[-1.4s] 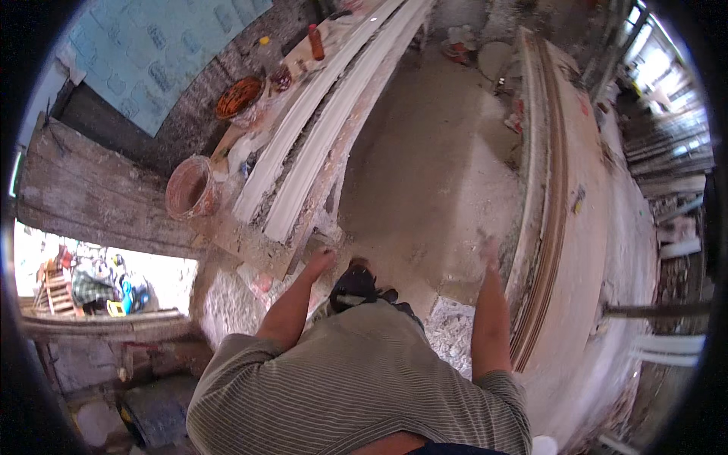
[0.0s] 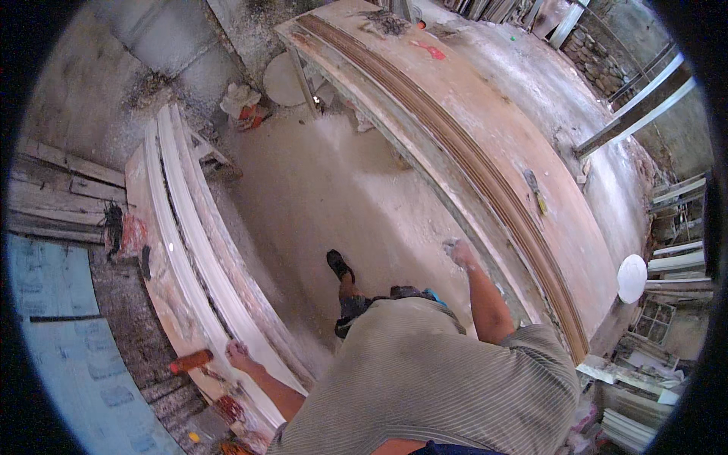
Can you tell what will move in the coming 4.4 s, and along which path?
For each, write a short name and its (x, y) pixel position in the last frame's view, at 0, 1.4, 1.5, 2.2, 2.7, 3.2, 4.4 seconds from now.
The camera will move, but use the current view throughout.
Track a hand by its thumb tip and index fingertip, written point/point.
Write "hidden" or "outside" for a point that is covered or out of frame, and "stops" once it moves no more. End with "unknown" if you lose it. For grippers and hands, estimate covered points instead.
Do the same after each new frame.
paintbrush with red handle: (373, 25) (373, 25) (373, 25) (356, 36) (352, 37) (346, 34) (327, 29)
left hand: (231, 343)/(231, 341) (278, 64)/(279, 65) (283, 56)/(285, 58) (302, 47)/(304, 53) (320, 32)/(323, 38) (315, 35)/(317, 40) (303, 44)/(304, 48)
right hand: (445, 248)/(444, 244) (381, 48)/(387, 47) (378, 56)/(385, 56) (354, 29)/(356, 31) (347, 33)/(353, 37) (344, 30)/(348, 33) (329, 24)/(331, 27)

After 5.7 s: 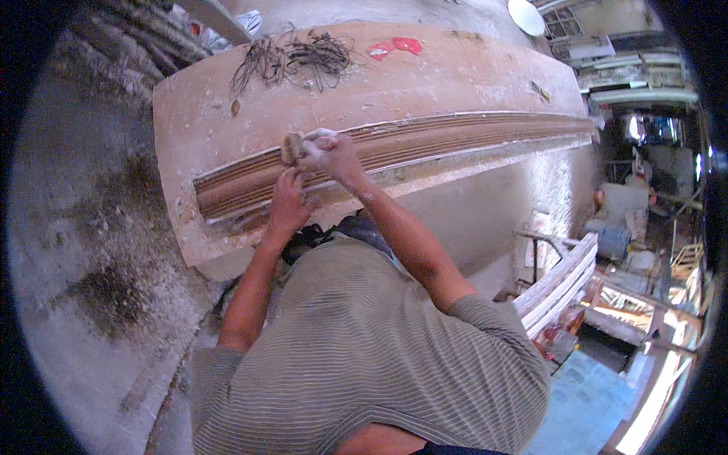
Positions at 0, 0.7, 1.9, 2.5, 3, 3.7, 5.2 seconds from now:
paintbrush with red handle: (305, 147) (435, 129) (536, 125) (567, 138) (557, 120) (583, 128) (536, 155)
metal putty knife with yellow-black handle: (540, 91) (540, 91) (540, 91) (540, 91) (540, 91) (539, 93) (455, 114)
left hand: (316, 200)/(306, 175) (337, 183)/(329, 150) (451, 120)/(443, 109) (494, 113)/(485, 111) (501, 101)/(497, 101) (544, 95)/(543, 92) (444, 119)/(451, 116)
right hand: (319, 147)/(320, 139) (433, 133)/(437, 131) (531, 122)/(528, 121) (561, 138)/(560, 136) (560, 121)/(557, 119) (581, 128)/(581, 127) (539, 159)/(539, 157)

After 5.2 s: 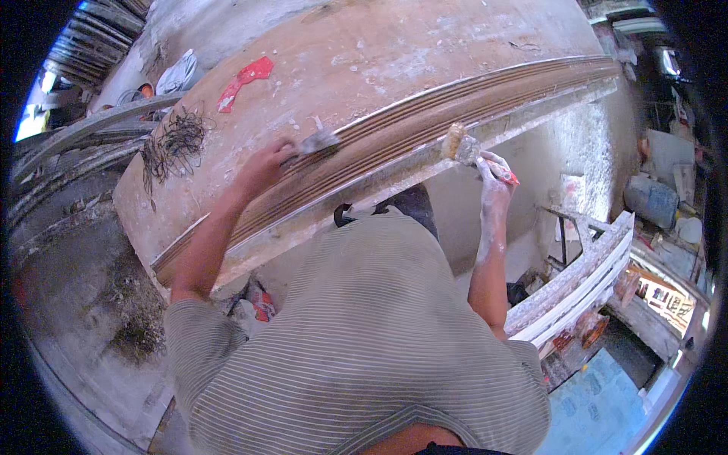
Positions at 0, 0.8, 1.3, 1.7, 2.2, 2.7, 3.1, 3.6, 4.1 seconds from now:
paintbrush with red handle: (475, 154) (480, 163) (480, 148) (485, 158) (492, 168) (470, 154) (434, 146) (453, 91) (412, 102)
metal putty knife with yellow-black handle: (307, 147) (295, 153) (338, 122) (286, 162) (290, 154) (361, 117) (461, 77) (408, 72) (336, 134)
left hand: (293, 160)/(303, 151) (280, 170)/(287, 160) (348, 127)/(349, 119) (274, 176)/(276, 168) (281, 165)/(282, 158) (350, 129)/(345, 122) (454, 84)/(449, 75) (401, 85)/(396, 81) (326, 154)/(324, 145)
right hand: (480, 160)/(483, 154) (487, 168)/(491, 162) (487, 157)/(490, 152) (492, 163)/(495, 157) (498, 175)/(501, 170) (476, 161)/(479, 156) (443, 149)/(442, 143) (468, 86)/(466, 88) (431, 89)/(433, 87)

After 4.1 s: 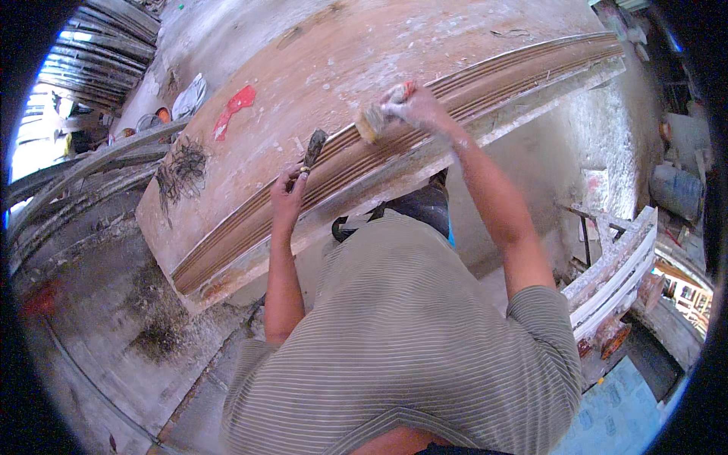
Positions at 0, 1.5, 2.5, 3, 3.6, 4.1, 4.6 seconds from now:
paintbrush with red handle: (381, 114) (552, 180) (467, 108) (271, 193) (255, 202) (190, 259) (206, 279)
metal putty knife with yellow-black handle: (309, 156) (417, 78) (236, 195) (212, 255) (243, 274) (332, 314) (302, 290)
left hand: (302, 176)/(301, 168) (409, 86)/(410, 80) (240, 214)/(237, 207) (223, 269)/(218, 266) (255, 289)/(251, 285) (341, 318)/(340, 316) (315, 300)/(315, 297)
right hand: (398, 97)/(401, 95) (556, 185)/(559, 183) (453, 121)/(451, 111) (278, 199)/(282, 189) (261, 205)/(257, 201) (185, 262)/(184, 257) (208, 274)/(208, 272)

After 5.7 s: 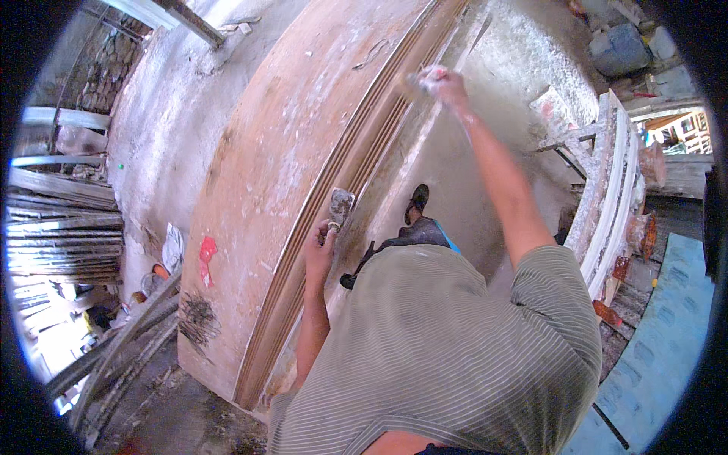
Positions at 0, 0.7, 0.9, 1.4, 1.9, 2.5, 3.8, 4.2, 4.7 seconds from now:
paintbrush with red handle: (421, 81) (446, 24) (425, 63) (431, 53) (452, 10) (388, 44) (429, 1) outside outside
metal putty knife with yellow-black handle: (337, 214) (375, 138) (396, 100) (399, 89) (427, 53) (384, 116) (371, 130) (394, 79) (437, 22)
left hand: (333, 232)/(330, 223) (371, 153)/(365, 148) (394, 114)/(387, 110) (399, 101)/(392, 97) (432, 65)/(423, 61) (395, 133)/(383, 130) (380, 148)/(372, 145) (399, 91)/(393, 90) (444, 30)/(437, 30)
right hand: (421, 83)/(420, 81) (441, 33)/(439, 32) (436, 59)/(434, 55) (444, 43)/(441, 40) (463, 4)/(460, 2) (400, 48)/(393, 47) (426, 8)/(426, 8) outside outside

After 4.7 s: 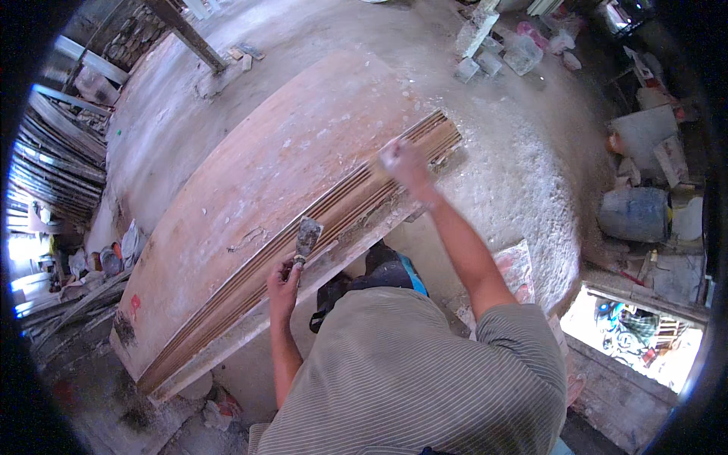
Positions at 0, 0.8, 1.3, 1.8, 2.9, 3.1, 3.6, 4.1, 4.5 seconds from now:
paintbrush with red handle: (387, 160) (472, 121) (416, 133) (397, 179) (239, 318) (215, 347) (169, 373) (186, 390) (281, 436)
metal putty knife with yellow-black handle: (304, 246) (324, 237) (312, 256) (287, 298) (204, 341) (189, 367) (196, 399) (163, 373) (210, 389)
left hand: (297, 267)/(296, 259) (321, 256)/(318, 248) (313, 275)/(309, 268) (292, 314)/(287, 307) (209, 358)/(205, 350) (197, 384)/(194, 379) (201, 406)/(198, 403) (167, 382)/(166, 376) (206, 394)/(207, 389)
right hand: (391, 147)/(393, 150) (471, 126)/(469, 124) (426, 134)/(423, 129) (401, 187)/(399, 181) (243, 330)/(244, 324) (218, 355)/(218, 349) (171, 376)/(170, 372) (185, 392)/(187, 388) (272, 434)/(279, 430)

